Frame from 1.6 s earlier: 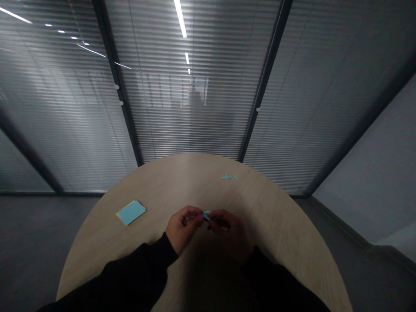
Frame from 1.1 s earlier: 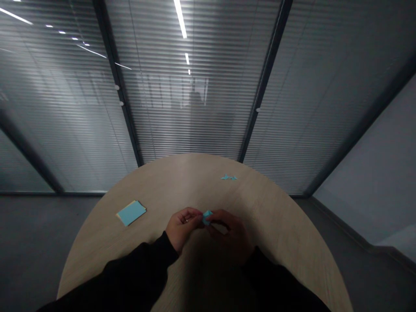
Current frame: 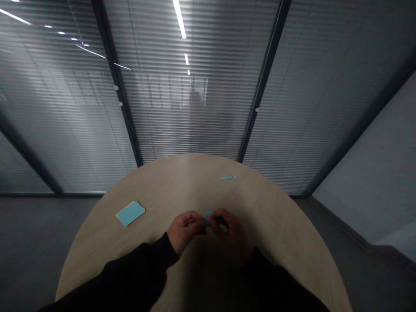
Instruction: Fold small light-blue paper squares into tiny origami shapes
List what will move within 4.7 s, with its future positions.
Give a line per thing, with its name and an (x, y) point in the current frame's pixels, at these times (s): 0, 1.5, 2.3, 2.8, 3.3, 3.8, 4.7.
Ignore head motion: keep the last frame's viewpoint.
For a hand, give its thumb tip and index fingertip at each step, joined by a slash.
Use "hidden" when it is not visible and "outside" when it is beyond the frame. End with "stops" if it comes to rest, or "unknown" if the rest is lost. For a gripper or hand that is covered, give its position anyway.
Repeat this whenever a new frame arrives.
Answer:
left hand: (206, 223)/(203, 224) (208, 222)/(206, 225) (208, 222)/(208, 231) (207, 222)/(206, 229) (208, 223)/(204, 231) stops

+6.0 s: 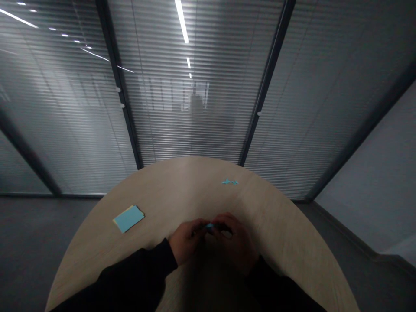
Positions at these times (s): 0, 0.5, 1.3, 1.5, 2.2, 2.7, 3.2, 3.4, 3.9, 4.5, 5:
left hand: (207, 229)/(214, 226) (208, 231)/(216, 222) (207, 237)/(213, 220) (207, 241)/(214, 219) (207, 242)/(214, 219) (210, 247)/(215, 220) (212, 245)/(218, 220) (211, 246)/(216, 219) (213, 246)/(220, 221) (210, 229)/(210, 228) (205, 231)/(206, 225)
right hand: (212, 228)/(212, 226) (213, 226)/(212, 224) (210, 229)/(210, 231) (209, 231)/(211, 231) (210, 228)/(211, 228) (211, 228)/(213, 230) (212, 229)/(213, 230) (213, 229)/(212, 230) (213, 230)/(212, 232) (209, 236)/(209, 240) (199, 235)/(205, 229)

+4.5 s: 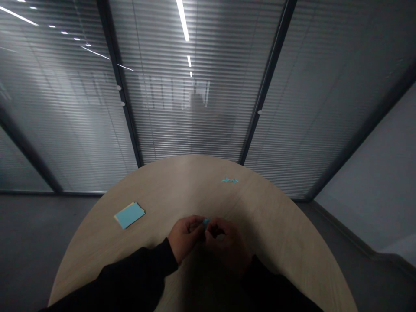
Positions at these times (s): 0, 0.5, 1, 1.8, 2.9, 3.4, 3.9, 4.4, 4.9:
left hand: (209, 225)/(210, 225) (205, 228)/(206, 222) (204, 225)/(208, 217) (203, 226)/(207, 222) (206, 225)/(205, 225) (202, 228)/(205, 225) (203, 229)/(205, 225) (207, 226)/(207, 223) (204, 227)/(205, 222)
right hand: (208, 233)/(208, 237) (199, 231)/(205, 226) (209, 227)/(206, 222) (209, 224)/(207, 221) (207, 227)/(206, 222) (208, 230)/(208, 222) (209, 229)/(206, 223) (207, 227)/(211, 225) (210, 224)/(210, 221)

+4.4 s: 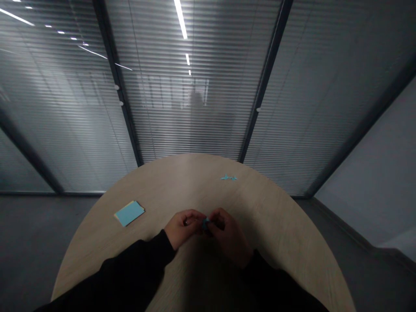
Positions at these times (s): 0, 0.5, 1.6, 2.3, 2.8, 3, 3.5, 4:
light-blue folded origami paper: (205, 222) (206, 221) (206, 213) (205, 214) (209, 218) (209, 217) (204, 216) (205, 218)
left hand: (205, 223)/(205, 220) (203, 224)/(204, 219) (204, 222)/(202, 210) (206, 219)/(204, 217) (205, 219)/(208, 215) (205, 219)/(207, 214) (200, 212)/(206, 214) (201, 214)/(204, 215)
right hand: (206, 223)/(210, 222) (208, 221)/(209, 218) (208, 219)/(206, 220) (206, 217)/(203, 217) (207, 219)/(203, 217) (206, 219)/(202, 217) (210, 224)/(201, 218) (213, 219)/(203, 220)

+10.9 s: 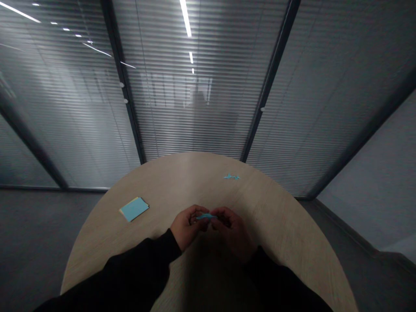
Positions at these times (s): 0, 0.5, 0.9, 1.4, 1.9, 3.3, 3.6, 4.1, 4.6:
left hand: (210, 220)/(208, 214) (208, 218)/(208, 216) (206, 216)/(205, 215) (208, 220)/(205, 220) (210, 225)/(208, 219) (208, 218)/(205, 222) (209, 221)/(208, 218) (209, 218)/(205, 222) (208, 218)/(205, 222)

